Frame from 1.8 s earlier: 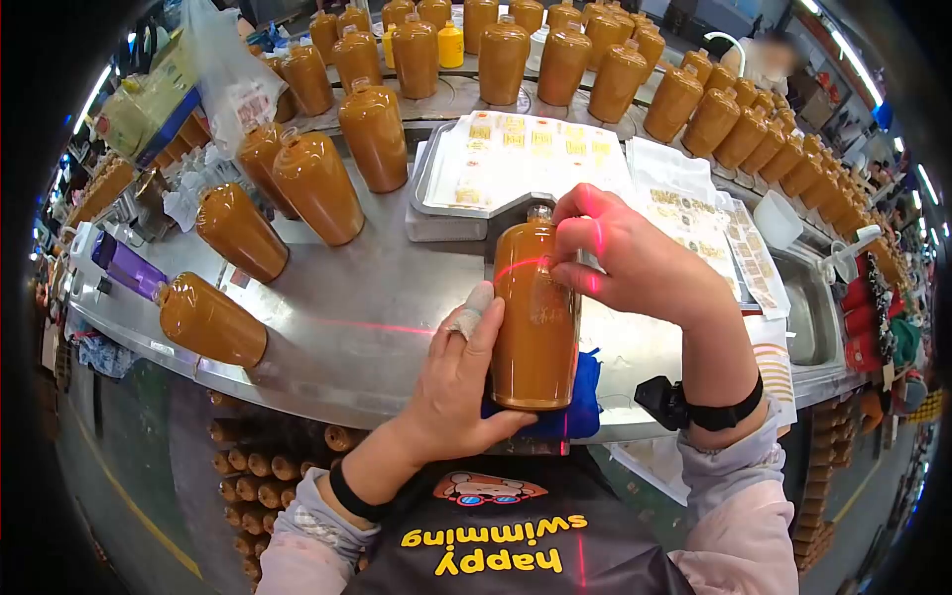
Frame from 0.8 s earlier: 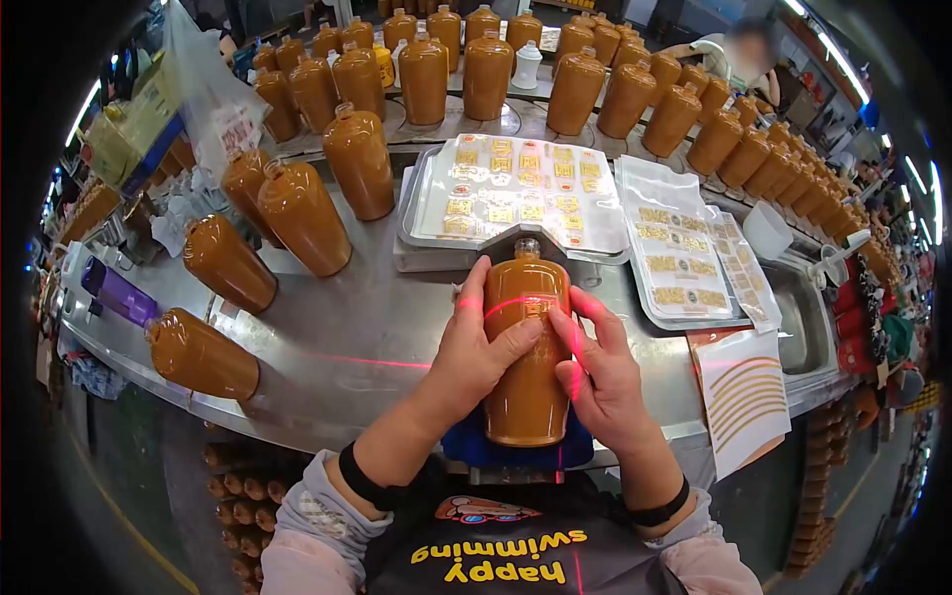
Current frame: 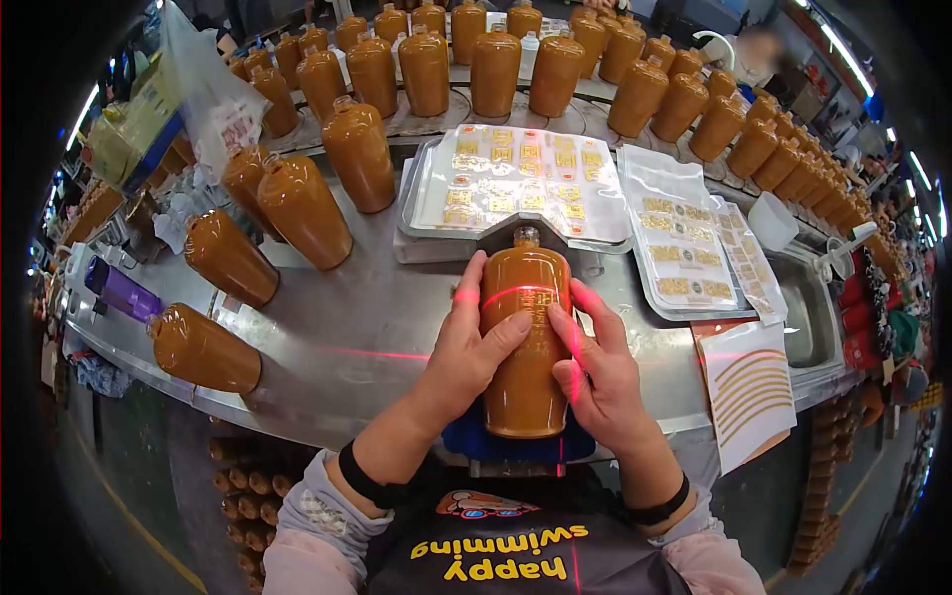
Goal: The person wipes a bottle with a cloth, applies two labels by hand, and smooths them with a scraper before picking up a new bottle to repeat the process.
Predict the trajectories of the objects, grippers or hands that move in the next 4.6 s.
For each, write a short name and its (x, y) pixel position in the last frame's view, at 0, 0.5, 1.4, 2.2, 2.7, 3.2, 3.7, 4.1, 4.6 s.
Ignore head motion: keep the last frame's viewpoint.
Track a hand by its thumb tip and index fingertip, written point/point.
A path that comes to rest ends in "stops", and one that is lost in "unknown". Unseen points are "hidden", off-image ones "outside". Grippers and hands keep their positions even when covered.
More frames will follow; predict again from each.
green scraper: hidden hidden hidden (604, 311) (573, 242) (614, 327) (499, 310) (621, 347) (546, 230)
gold square-emblem decal label: (533, 315) (537, 316) (535, 318) (532, 314) (529, 314) (533, 314) (536, 311) (539, 308) (371, 416)
left hand: (523, 312)/(486, 261) (523, 319)/(487, 265) (502, 311)/(490, 271) (524, 325)/(476, 267) (477, 322)/(471, 277) (535, 461)/(554, 373) (502, 436)/(516, 400) (540, 375)/(558, 320) (521, 218)/(546, 233)
right hand: (551, 365)/(550, 309) (551, 370)/(549, 317) (555, 373)/(556, 316) (583, 326)/(593, 276) (561, 253)/(576, 232) (599, 321)/(610, 307) (526, 321)/(530, 302) (608, 356)/(615, 337) (553, 236)/(555, 224)

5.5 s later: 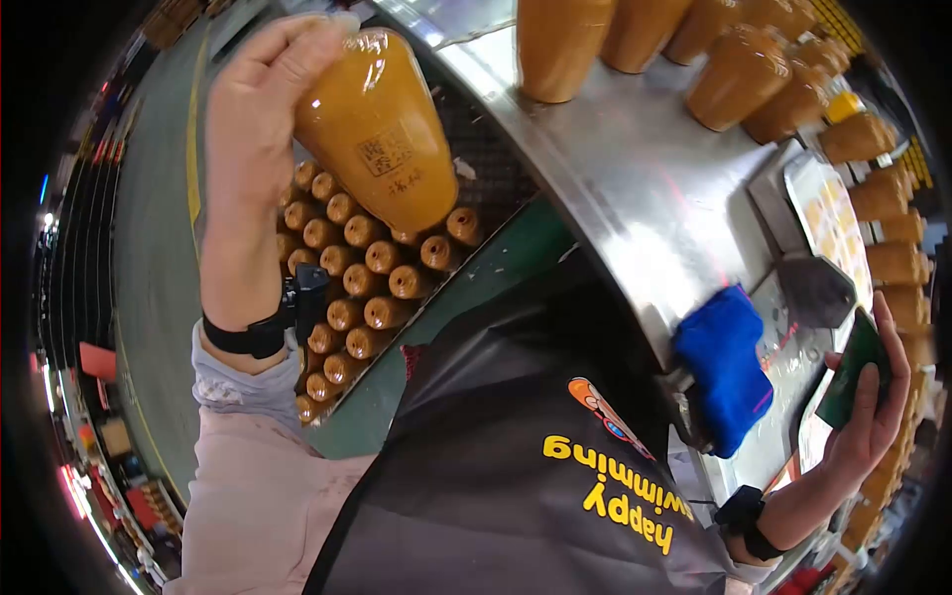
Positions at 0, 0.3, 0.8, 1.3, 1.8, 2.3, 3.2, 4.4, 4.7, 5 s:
brown ceramic bottle with square gold emblem: (376, 131) (381, 159) (432, 189) (431, 176) hidden hidden hidden hidden hidden hidden
brown ceramic bottle: (562, 40) (562, 40) (562, 40) (562, 40) (562, 40) (562, 40) (562, 40) (782, 270) (766, 383) (766, 366)
green scraper: (854, 372) (804, 341) (701, 291) hidden hidden hidden hidden hidden hidden hidden
left hand: (327, 34)/(341, 24) (385, 135)/(372, 122) (437, 182)/(427, 178) (432, 153)/(419, 141) outside (819, 70)/(809, 19) (804, 66)/(781, 50) (867, 140)/(866, 163) (847, 316)/(845, 344) (839, 297)/(831, 335)
right hand: (877, 365)/(885, 321) (692, 278)/(672, 239) (692, 286)/(692, 245) (745, 302)/(728, 253) (769, 388)/(781, 349) (787, 451)/(812, 424) (781, 489)/(800, 472) (760, 458)/(825, 434) (728, 467)/(819, 447) (730, 449)/(815, 431)

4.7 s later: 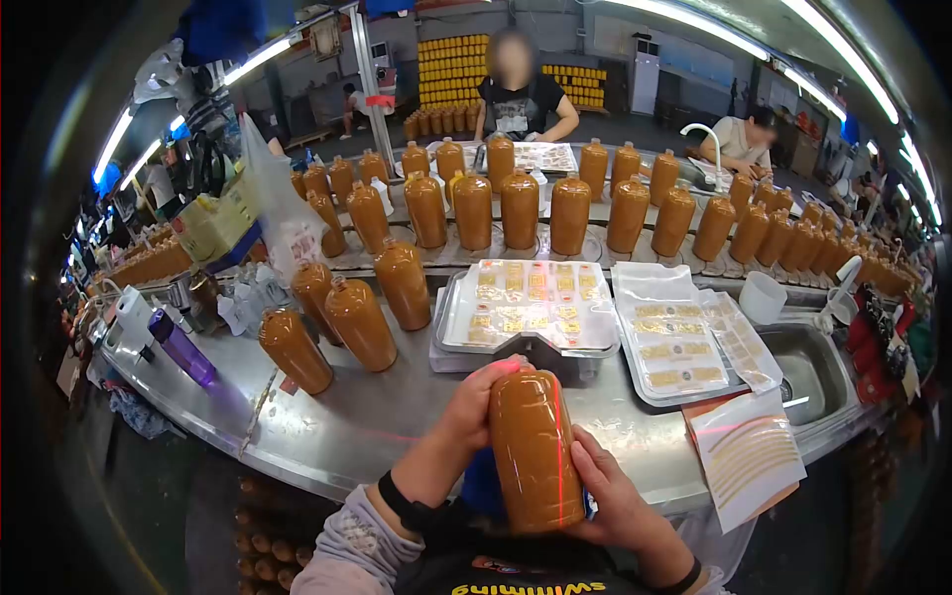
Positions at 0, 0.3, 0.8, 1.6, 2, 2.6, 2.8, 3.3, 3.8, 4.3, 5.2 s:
brown ceramic bottle: (534, 449) (535, 437) (531, 434) (527, 424) (524, 426) (530, 443) (532, 444) (522, 441) (510, 441) (488, 442) (480, 441)
gold two-character decal label with red logo: hidden hidden (587, 282) (587, 282) (587, 282) (587, 282) (585, 279) (622, 255) (713, 311) (777, 343) (789, 380)
left hand: (507, 357)/(530, 366) (508, 347)/(540, 365) (500, 343)/(537, 362) (521, 494)/(496, 422) (521, 485)/(501, 423) (515, 496)/(501, 429) (516, 498)/(502, 429) (514, 500)/(496, 434) (510, 496)/(483, 429) (496, 494)/(454, 433) (491, 489)/(452, 429)
right hand: (553, 521)/(568, 442) (548, 511)/(569, 433) (540, 502)/(561, 428) (536, 489)/(563, 419) (581, 481)/(578, 421) (589, 271)/(592, 259) (585, 270)/(593, 263) (634, 242)/(641, 237) (710, 328)/(714, 326) (787, 337)/(793, 337) (792, 370)/(796, 368)

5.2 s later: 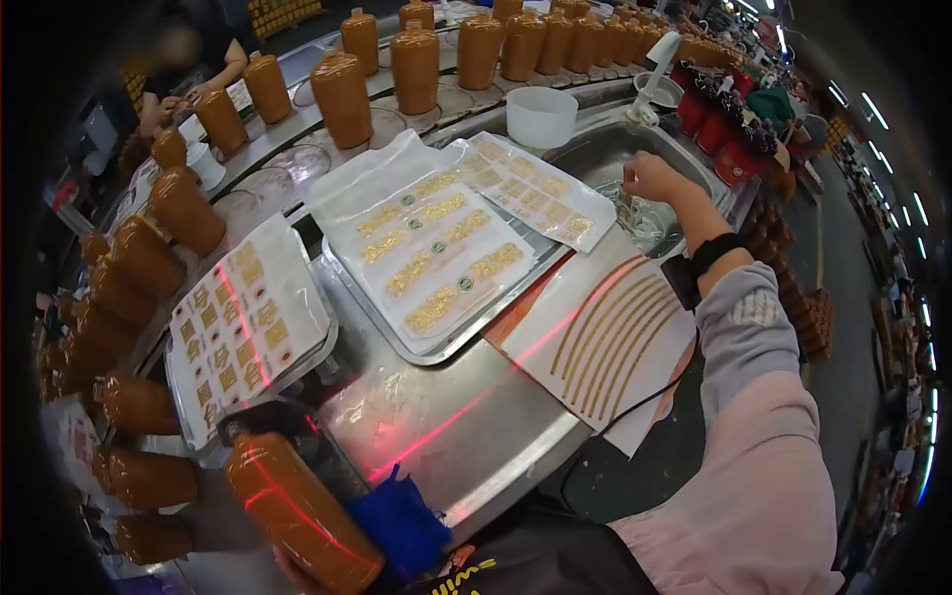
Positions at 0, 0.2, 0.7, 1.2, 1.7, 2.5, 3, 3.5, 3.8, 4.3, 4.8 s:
brown ceramic bottle: (302, 513) (303, 508) (296, 534) (295, 533) (289, 528) (287, 529) (287, 525) stops
green scraper: hidden hidden hidden hidden (253, 462) (253, 463) (284, 483) (314, 500) (315, 503) (325, 499) (325, 500)
gold two-character decal label with red logo: (626, 205) (604, 176) (309, 577) outside (262, 537) (260, 536) (261, 534) (263, 530) (264, 532) (267, 525) (268, 524)
left hand: (339, 580)/(269, 535) (350, 580)/(274, 532) (370, 580)/(267, 545) (279, 563)/(231, 501) (285, 546)/(240, 485) (280, 545)/(238, 483) (283, 541)/(238, 484) (269, 546)/(237, 484) (272, 543)/(236, 485) stops
right hand: (626, 190)/(630, 185) (608, 160)/(612, 155) (337, 509)/(341, 501) (253, 542)/(251, 529) (245, 483)/(251, 471) (246, 484)/(253, 474) (241, 470)/(238, 455) (299, 532)/(287, 450) (299, 533)/(285, 446) (304, 530)/(294, 443) (302, 533)/(294, 442)

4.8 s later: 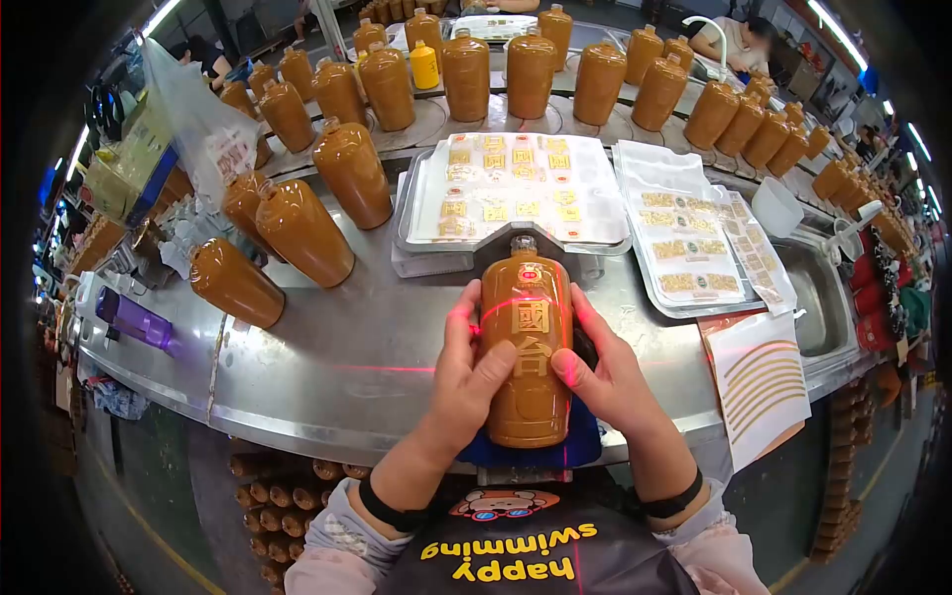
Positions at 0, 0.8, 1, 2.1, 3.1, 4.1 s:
green scraper: (583, 345) (583, 348) (583, 348) (578, 289) hidden hidden
left hand: (510, 342)/(482, 288) (514, 269)/(501, 253) (537, 311)/(527, 248) (517, 275)/(505, 257) (519, 342)/(488, 275) (513, 283)/(495, 256)
right hand: (550, 358)/(573, 290) (546, 359)/(573, 288) (545, 359)/(573, 286) (543, 292)/(543, 259) (543, 288)/(544, 252) (540, 282)/(544, 257)

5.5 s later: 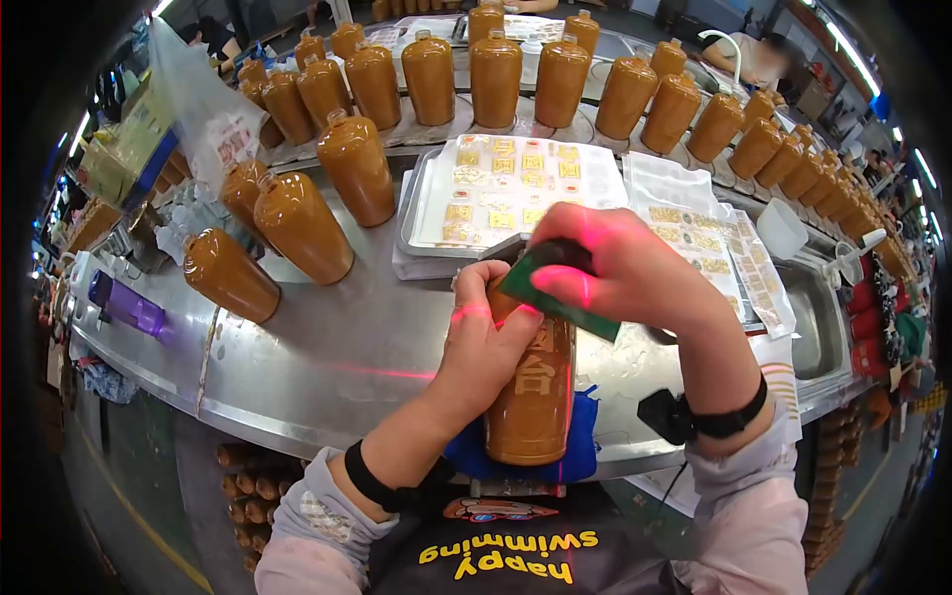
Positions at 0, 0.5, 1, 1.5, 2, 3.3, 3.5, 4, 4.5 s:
green scraper: (559, 290) (602, 276) (585, 316) (590, 260) (599, 308) (575, 377) (605, 377) (589, 359) (590, 343)
left hand: (535, 305)/(505, 273) (529, 304)/(504, 269) (532, 347)/(534, 269) (505, 360)/(499, 282) (517, 397)/(494, 314) (521, 368)/(486, 294) (521, 369)/(488, 294) (535, 390)/(549, 318) (510, 367)/(522, 309)
right hand: (553, 282)/(547, 250) (595, 251)/(600, 235) (582, 286)/(578, 278) (580, 268)/(588, 241) (588, 305)/(599, 279) (584, 363)/(586, 321) (607, 360)/(608, 328) (590, 340)/(593, 304) (591, 322)/(587, 299)

